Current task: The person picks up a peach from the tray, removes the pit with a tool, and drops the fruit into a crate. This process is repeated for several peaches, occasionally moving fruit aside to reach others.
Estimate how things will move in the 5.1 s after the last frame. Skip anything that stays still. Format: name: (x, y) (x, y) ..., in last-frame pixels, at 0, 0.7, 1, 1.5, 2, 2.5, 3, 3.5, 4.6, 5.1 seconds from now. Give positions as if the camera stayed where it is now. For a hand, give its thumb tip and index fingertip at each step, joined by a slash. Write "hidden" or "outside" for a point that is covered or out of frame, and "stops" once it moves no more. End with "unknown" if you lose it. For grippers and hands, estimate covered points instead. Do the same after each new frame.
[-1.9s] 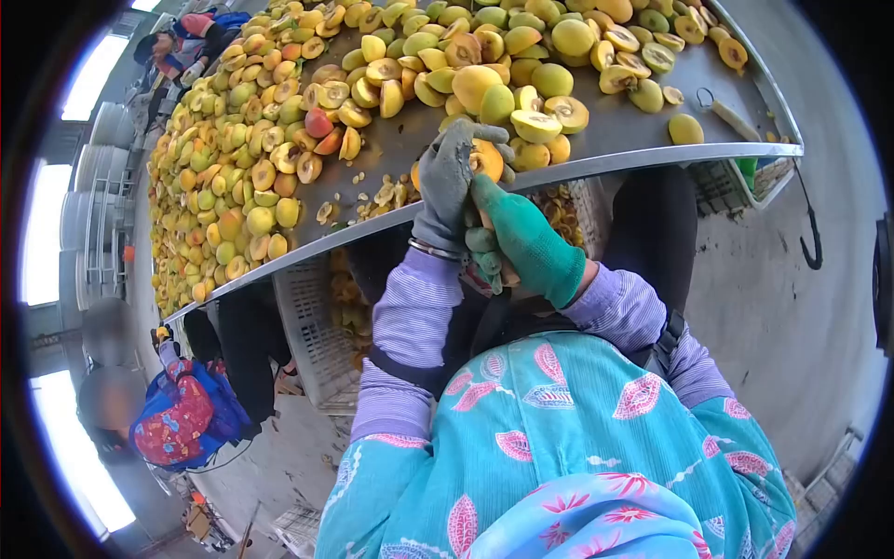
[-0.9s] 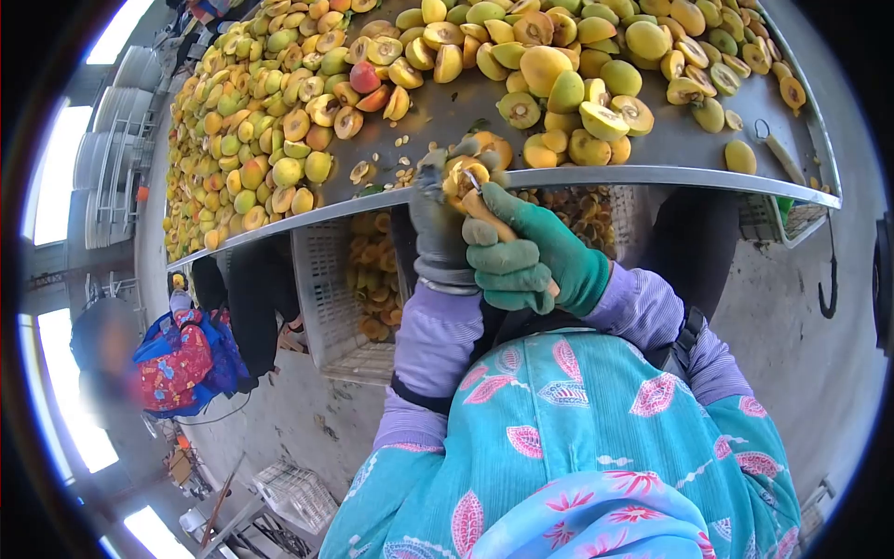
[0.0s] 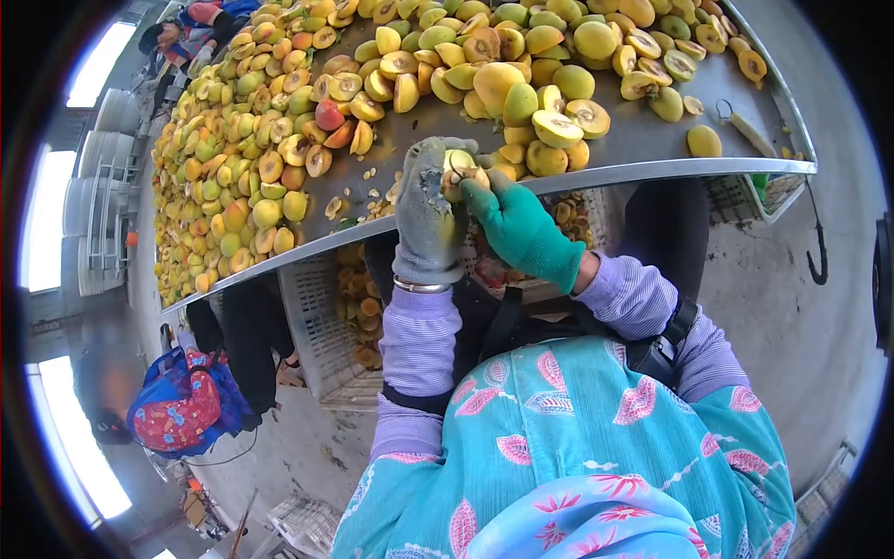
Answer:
wooden-handled pitting tool: (478, 184) (486, 210) (485, 219) (488, 237) (525, 233) (473, 211) (472, 221) (477, 245) (501, 252) (505, 257)
yellow-green peach half: (458, 169) (467, 176) (472, 185) (463, 177) hidden hidden hidden hidden hidden hidden
orange peach half: hidden hidden hidden hidden (454, 171) (452, 198) (457, 194) (467, 186) (484, 181) (339, 272)
left hand: (469, 162)/(456, 143) (436, 148)/(473, 152) (459, 148)/(495, 167) (441, 135)/(477, 148) (460, 160)/(436, 147) (456, 195)/(449, 172) (442, 172)/(459, 169) (445, 149)/(476, 164) (465, 156)/(490, 160) (314, 248)/(338, 246)
right hand: (465, 180)/(477, 195) (475, 187)/(470, 236) (483, 191)/(482, 246) (478, 180)/(475, 227) (516, 205)/(507, 237) (464, 216)/(472, 217) (456, 215)/(455, 243) (465, 204)/(457, 245) (481, 203)/(489, 250) (488, 219)/(498, 277)

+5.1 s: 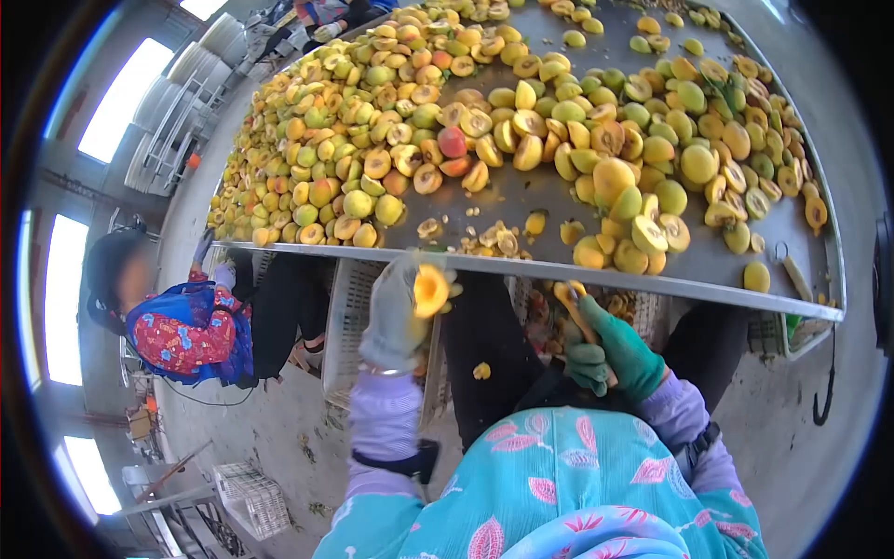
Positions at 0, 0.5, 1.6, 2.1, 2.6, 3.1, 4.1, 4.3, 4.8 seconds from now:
wooden-handled pitting tool: (587, 330) (715, 105) (546, 303) (513, 282) (562, 288) (561, 294) (594, 352) (576, 361) (549, 238)
yellow peach half: hidden hidden (394, 193) (488, 269) (548, 274) (562, 275) hidden hidden hidden
yellow peach half: hidden hidden (434, 224) (434, 224) (434, 224) (434, 224) (434, 224) (442, 212) (517, 245)
left hand: (421, 259)/(439, 266) (406, 102)/(394, 107) (424, 210)/(403, 187) (501, 264)/(494, 241) (546, 248)/(554, 247) (570, 239)/(572, 256) (423, 259)/(418, 270) (447, 222)/(437, 202) (521, 252)/(515, 229)
right hand: (584, 295)/(575, 344) (702, 99)/(707, 96) (525, 270)/(532, 286) (506, 296)/(525, 290) (554, 296)/(562, 293) (556, 295)/(544, 309) (589, 319)/(581, 341) (571, 326)/(563, 352) (538, 235)/(528, 263)

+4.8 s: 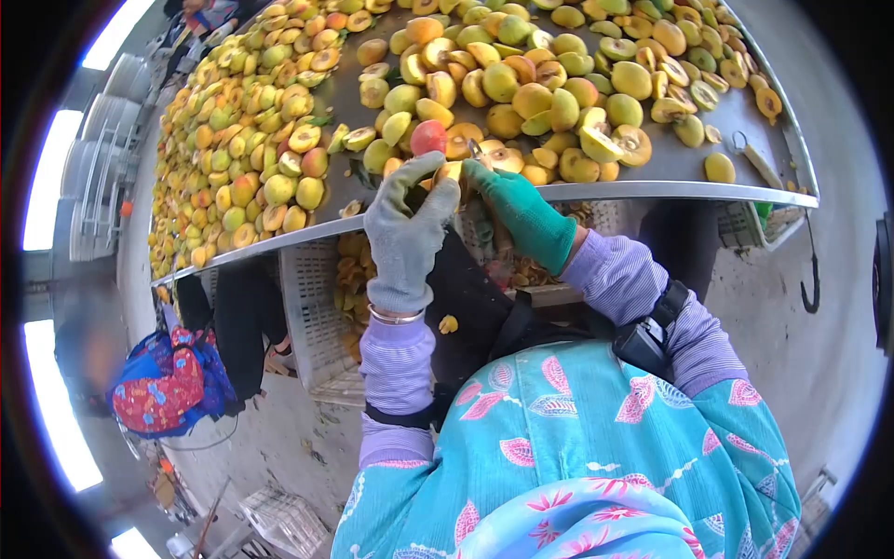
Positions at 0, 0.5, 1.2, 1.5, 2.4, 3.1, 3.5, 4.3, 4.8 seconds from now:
wooden-handled pitting tool: (482, 162) (493, 203) (501, 243) (520, 248) (469, 213) (493, 214) (500, 255) (507, 247) (527, 274)
yellow peach half: (447, 177) (469, 188) (490, 179) (511, 185) hidden hidden hidden hidden hidden
orange peach half: (393, 168) (393, 168) (393, 168) (393, 168) (399, 176) (485, 190) (507, 190) (491, 198) (375, 258)
left hand: (453, 184)/(441, 161) (478, 178)/(463, 156) (476, 145)/(494, 158) (505, 130)/(527, 151) (393, 166)/(390, 154) (460, 156)/(485, 164) (500, 156)/(517, 176) (468, 168)/(501, 174) (360, 237)/(379, 229)
right hand: (469, 162)/(465, 195) (487, 218)/(500, 211) (495, 202)/(489, 258) (523, 189)/(503, 242) (458, 218)/(471, 223) (484, 216)/(484, 231) (497, 198)/(483, 247) (503, 207)/(502, 245) (524, 232)/(526, 290)

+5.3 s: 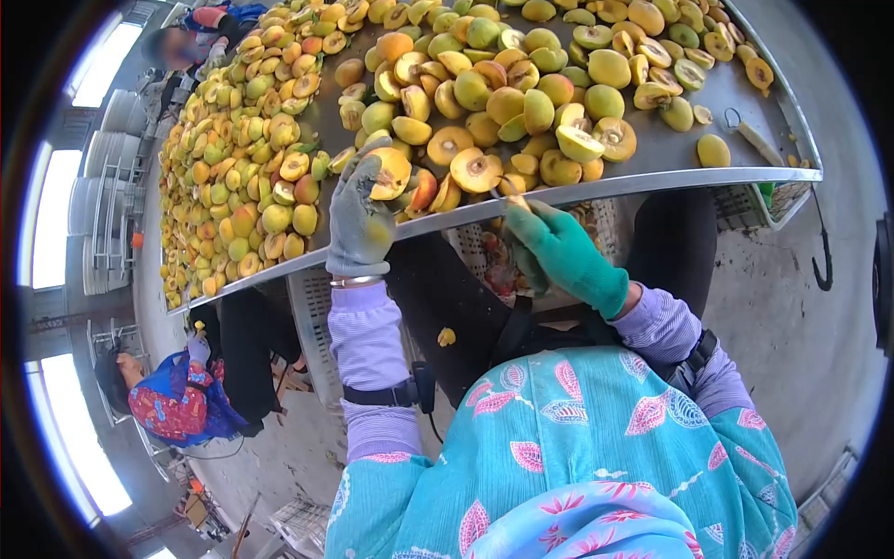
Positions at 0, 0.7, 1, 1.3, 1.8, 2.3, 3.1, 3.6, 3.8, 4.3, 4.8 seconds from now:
wooden-handled pitting tool: (518, 210) (471, 211) (483, 223) (481, 229) (481, 235) (493, 266) (526, 278) (452, 213) (469, 218) (483, 221) (490, 273)
red-skinned peach half: (388, 173) (441, 206) (446, 211) (460, 207) (467, 215) (487, 197) (350, 285) hidden hidden hidden hidden
large yellow peach half: hidden (365, 176) (365, 176) (365, 176) (365, 176) (365, 176) (365, 176) (406, 208) (437, 208) (461, 210) (487, 208)
left hand: (384, 166)/(390, 148) (451, 206)/(432, 178) (467, 205)/(448, 177) (425, 189)/(448, 176) (471, 207)/(468, 190) (482, 169)/(500, 183) (335, 214)/(328, 214) (394, 193)/(398, 175) (454, 204)/(440, 180) (475, 203)/(464, 187) (492, 169)/(508, 194)
right hand: (512, 206)/(513, 238) (460, 217)/(468, 230) (472, 231)/(475, 244) (473, 226)/(472, 253) (472, 231)/(472, 264) (478, 208)/(472, 258) (515, 242)/(507, 268) (445, 225)/(462, 231) (459, 228)/(471, 228) (468, 222)/(464, 244) (473, 221)/(469, 268)

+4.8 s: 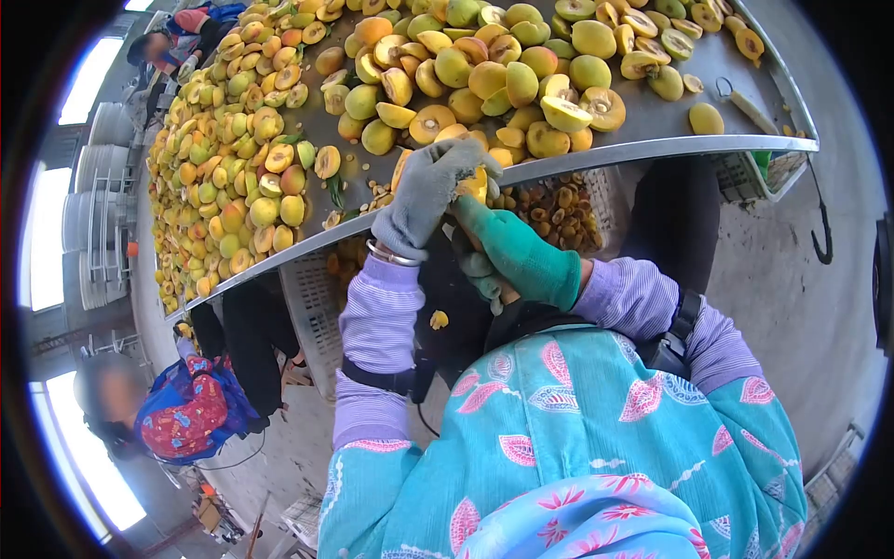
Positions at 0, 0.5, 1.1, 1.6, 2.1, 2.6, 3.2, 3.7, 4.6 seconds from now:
wooden-handled pitting tool: (478, 249) (526, 270) (460, 150) (483, 147) (485, 199) (485, 203) (485, 259) (502, 257) (465, 172)
large yellow peach half: (472, 183) (328, 268) hidden hidden hidden hidden hidden hidden hidden
small yellow peach half: (327, 162) (327, 162) (436, 166) (454, 188) (465, 183) (471, 184) (472, 195) hidden hidden
red-orange peach half: (401, 168) (401, 168) (401, 168) (401, 168) (401, 168) (401, 168) (401, 168) (407, 166) (412, 184)
left hand: (474, 142)/(494, 167) (292, 186)/(305, 208) (440, 175)/(437, 151) (462, 182)/(476, 166) (473, 169)/(465, 151) (447, 154)/(482, 160) (449, 155)/(488, 174) (401, 161)/(377, 155) (448, 181)/(409, 141)
right hand: (457, 197)/(456, 245) (510, 233)/(511, 267) (444, 157)/(450, 177) (471, 165)/(487, 168) (476, 210)/(487, 206) (477, 206)/(481, 232) (461, 212)/(460, 266) (493, 217)/(488, 256) (452, 183)/(456, 201)

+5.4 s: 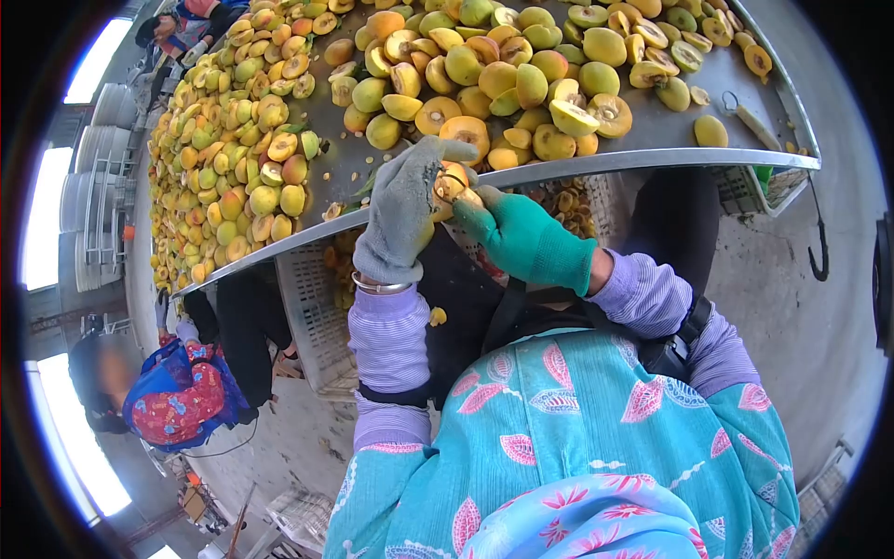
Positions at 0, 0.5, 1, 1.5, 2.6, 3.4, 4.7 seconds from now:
wooden-handled pitting tool: (469, 198) (466, 195) (466, 206) (485, 248) (465, 245) (481, 160) (500, 220)
red-orange peach half: (448, 186) (448, 182) (458, 182) (476, 180) (429, 191) hidden hidden
large orange peach half: (464, 137) (464, 137) (464, 137) (464, 137) (464, 137) (428, 146) (494, 147)
left hand: (468, 186)/(470, 147) (456, 167)/(442, 148) (426, 146)/(454, 147) (493, 142)/(497, 166) (392, 159)/(435, 161) (447, 135)/(430, 119) (470, 104)/(500, 125)
right hand: (460, 204)/(466, 210) (456, 201)/(468, 205) (457, 202)/(449, 226) (472, 185)/(461, 238) (451, 200)/(458, 245) (473, 172)/(488, 172) (490, 164)/(481, 226)

